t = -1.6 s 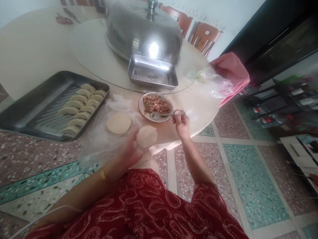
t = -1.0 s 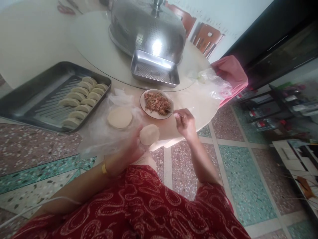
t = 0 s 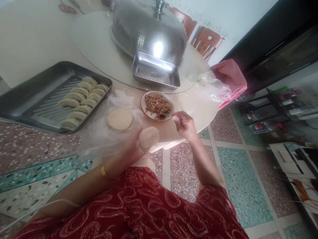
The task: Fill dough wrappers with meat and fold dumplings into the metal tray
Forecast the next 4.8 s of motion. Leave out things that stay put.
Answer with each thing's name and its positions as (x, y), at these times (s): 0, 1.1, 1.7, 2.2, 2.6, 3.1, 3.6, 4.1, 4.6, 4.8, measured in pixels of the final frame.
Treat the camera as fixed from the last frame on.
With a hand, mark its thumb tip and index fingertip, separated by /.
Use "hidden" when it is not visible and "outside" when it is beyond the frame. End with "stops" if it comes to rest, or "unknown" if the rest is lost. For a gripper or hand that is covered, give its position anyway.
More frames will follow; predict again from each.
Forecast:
round dough wrapper: (149, 137) (147, 137) (147, 137) (146, 137) (146, 138) (144, 135) (146, 125) (143, 130) (146, 135) (145, 136)
metal spoon: (170, 116) (167, 112) (165, 110) (163, 114) (170, 112) (167, 113) (167, 123) (165, 138) (164, 152) (164, 157)
left hand: (143, 127)/(154, 127) (141, 128)/(152, 128) (142, 127)/(153, 128) (140, 128)/(151, 129) (140, 128)/(151, 129) (139, 125)/(150, 126) (140, 114)/(151, 113) (134, 121)/(149, 120) (134, 126)/(150, 123) (133, 125)/(150, 123)
right hand: (173, 116)/(170, 118) (171, 108)/(169, 115) (169, 109)/(165, 110) (165, 115)/(162, 116) (171, 113)/(167, 113) (170, 110)/(166, 112) (177, 128)/(171, 126) (182, 148)/(178, 145) (177, 164)/(172, 162) (181, 173)/(175, 171)

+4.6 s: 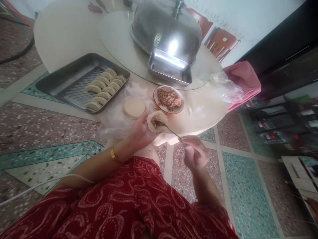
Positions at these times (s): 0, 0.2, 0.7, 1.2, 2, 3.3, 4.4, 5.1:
round dough wrapper: (157, 121) (157, 122) (159, 124) (160, 128) (158, 125) (156, 121) (154, 124) (153, 123)
metal spoon: (175, 133) (176, 138) (175, 137) (176, 137) (180, 109) (181, 125) (175, 116) (174, 121)
left hand: (148, 112)/(162, 112) (147, 111)/(162, 112) (147, 112)/(165, 114) (150, 113)/(170, 120) (152, 114)/(165, 117) (148, 109)/(163, 112) (147, 112)/(162, 114) (144, 109)/(159, 109)
right hand: (186, 146)/(183, 141) (190, 152)/(186, 148) (190, 152)/(187, 147) (187, 151)/(185, 149) (186, 112)/(181, 111) (195, 136)/(193, 132) (189, 110)/(187, 118) (185, 124)/(182, 121)

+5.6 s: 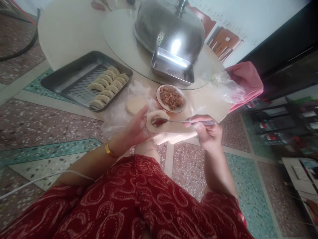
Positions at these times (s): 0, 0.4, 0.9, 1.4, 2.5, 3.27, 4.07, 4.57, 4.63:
round dough wrapper: (157, 122) (156, 121) (154, 119) (154, 120) (170, 125) (172, 126) (172, 123) (174, 123) (175, 122)
metal spoon: (181, 121) (182, 118) (177, 116) (185, 106) (182, 107) stops
left hand: (148, 106)/(165, 108) (148, 106)/(165, 109) (146, 106)/(161, 108) (145, 106)/(162, 109) (164, 112)/(177, 115) (165, 110)/(180, 115) (166, 107)/(183, 112) (168, 107)/(185, 111) (168, 107)/(185, 110)
right hand: (194, 124)/(190, 121) (190, 122)/(188, 117) (184, 118)/(184, 117) (200, 101)/(195, 107) (213, 113)/(205, 110) unknown

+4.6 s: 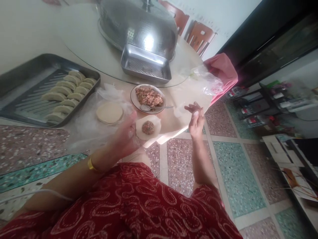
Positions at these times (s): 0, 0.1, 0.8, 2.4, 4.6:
left hand: (139, 111)/(157, 113) (139, 111)/(157, 112) (129, 106)/(149, 110) (142, 113)/(161, 117) unknown
right hand: (196, 112)/(185, 108) (196, 116)/(184, 111) (165, 147)/(155, 130) (165, 129)/(152, 114) (196, 112)/(189, 107)

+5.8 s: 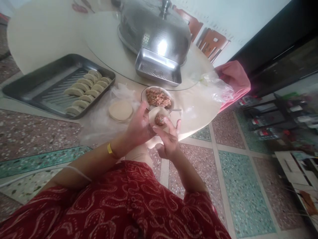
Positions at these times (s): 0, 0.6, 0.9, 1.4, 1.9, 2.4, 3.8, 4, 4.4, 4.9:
round dough wrapper: (160, 119) (157, 117) (157, 117) (158, 121) (157, 120) (159, 120) (149, 128) (150, 131) (150, 137) (149, 136)
left hand: (147, 102)/(167, 107) (140, 96)/(166, 102) (140, 94)/(167, 102) (140, 95)/(164, 103) (140, 97)/(164, 104) (144, 98)/(164, 104) (135, 108)/(156, 113) (136, 112)/(155, 113) (143, 121)/(155, 121) (141, 125)/(155, 126)
right hand: (158, 145)/(151, 128) (161, 155)/(156, 137) (164, 154)/(158, 136) (169, 152)/(162, 135) (183, 137)/(180, 125) (193, 116)/(192, 110) (166, 137)/(164, 133) (165, 125)/(160, 125) (156, 131)/(156, 134) (149, 127)/(151, 129)

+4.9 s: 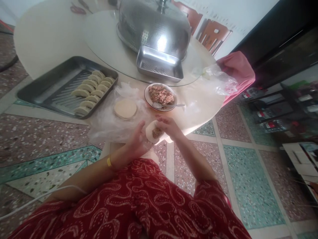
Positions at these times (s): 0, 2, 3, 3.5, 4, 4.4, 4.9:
round dough wrapper: (155, 131) (160, 133) (153, 130) (148, 129) (148, 127) (151, 127) (145, 131)
left hand: (146, 121)/(159, 122) (159, 133)/(164, 129) (161, 138)/(162, 128) (159, 135)/(153, 136) (159, 135)/(160, 129) (147, 126)/(145, 129) (145, 127)/(143, 130)
right hand: (154, 123)/(156, 125) (157, 139)/(156, 141) (157, 128)/(153, 118) (154, 128)/(151, 127) (154, 127)/(148, 124) (155, 126)/(150, 124) (149, 133)/(148, 128)

